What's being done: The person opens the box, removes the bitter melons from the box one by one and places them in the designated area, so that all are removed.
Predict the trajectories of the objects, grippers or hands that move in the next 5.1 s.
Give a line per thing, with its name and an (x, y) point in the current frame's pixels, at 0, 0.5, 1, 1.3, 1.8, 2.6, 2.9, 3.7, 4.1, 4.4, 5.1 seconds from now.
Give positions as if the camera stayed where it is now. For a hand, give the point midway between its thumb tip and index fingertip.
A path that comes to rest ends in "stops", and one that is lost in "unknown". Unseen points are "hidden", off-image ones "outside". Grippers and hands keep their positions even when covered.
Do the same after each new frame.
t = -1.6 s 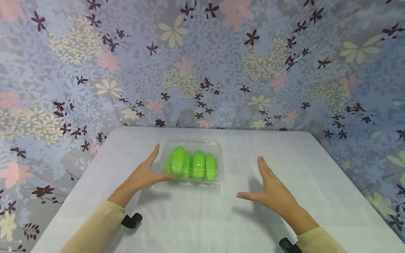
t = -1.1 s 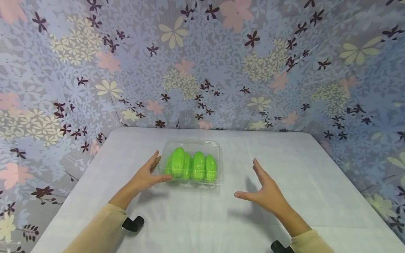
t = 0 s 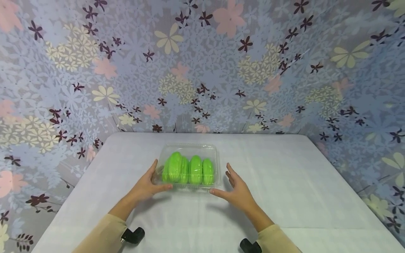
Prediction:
right hand: (224, 175) (219, 172) (219, 173) (219, 174) (218, 174) (218, 173) (218, 173) (219, 174) (218, 174) (218, 174) (219, 168)

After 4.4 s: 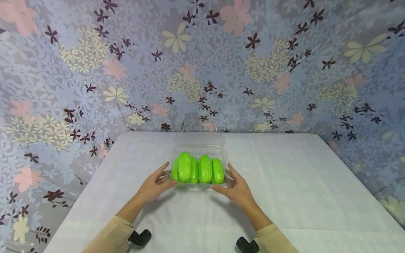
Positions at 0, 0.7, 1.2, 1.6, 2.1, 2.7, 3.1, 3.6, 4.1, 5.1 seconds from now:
green bitter melon: (185, 166) (185, 166) (185, 166) (185, 166) (185, 166) (185, 166) (185, 166) (185, 165) (184, 165) (205, 157)
right hand: (225, 173) (226, 167) (225, 161) (220, 160) (210, 162) (201, 163) (193, 162) (187, 164) (188, 166) (210, 159)

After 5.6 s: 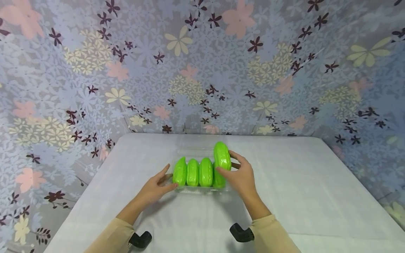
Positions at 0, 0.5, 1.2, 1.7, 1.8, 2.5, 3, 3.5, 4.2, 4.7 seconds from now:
green bitter melon: (222, 157) (241, 160) (254, 162) (262, 164) (263, 165) (277, 167) (284, 170) (292, 172) (292, 175) (289, 176)
right hand: (227, 158) (246, 161) (259, 164) (267, 166) (269, 166) (282, 168) (290, 171) (298, 173) stops

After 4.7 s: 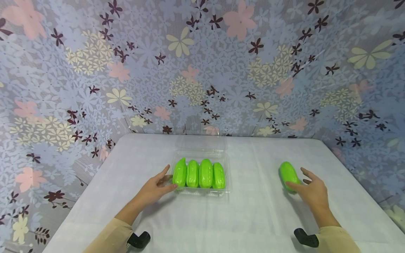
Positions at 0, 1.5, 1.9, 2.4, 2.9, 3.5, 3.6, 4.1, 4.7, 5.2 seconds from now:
right hand: (299, 174) (287, 160) (282, 158) (273, 160) (264, 163) (254, 163) (253, 163) (243, 165) (234, 165) (226, 166)

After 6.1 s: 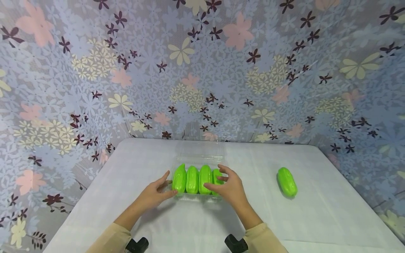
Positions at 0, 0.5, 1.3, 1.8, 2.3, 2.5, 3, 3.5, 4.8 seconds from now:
green bitter melon: (205, 180) (205, 180) (204, 179) (203, 177) (207, 173) (211, 171) (220, 169) (237, 170) (269, 181)
right hand: (216, 173) (212, 175) (209, 178) (209, 176) (213, 171) (217, 169) (227, 167) (244, 169) (275, 180)

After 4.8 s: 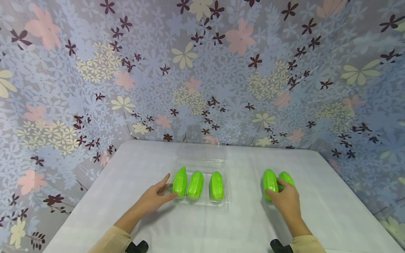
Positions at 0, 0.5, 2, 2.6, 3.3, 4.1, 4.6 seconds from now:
right hand: (276, 184) (278, 184) (246, 172) (234, 172) (227, 171) (214, 174) (207, 177)

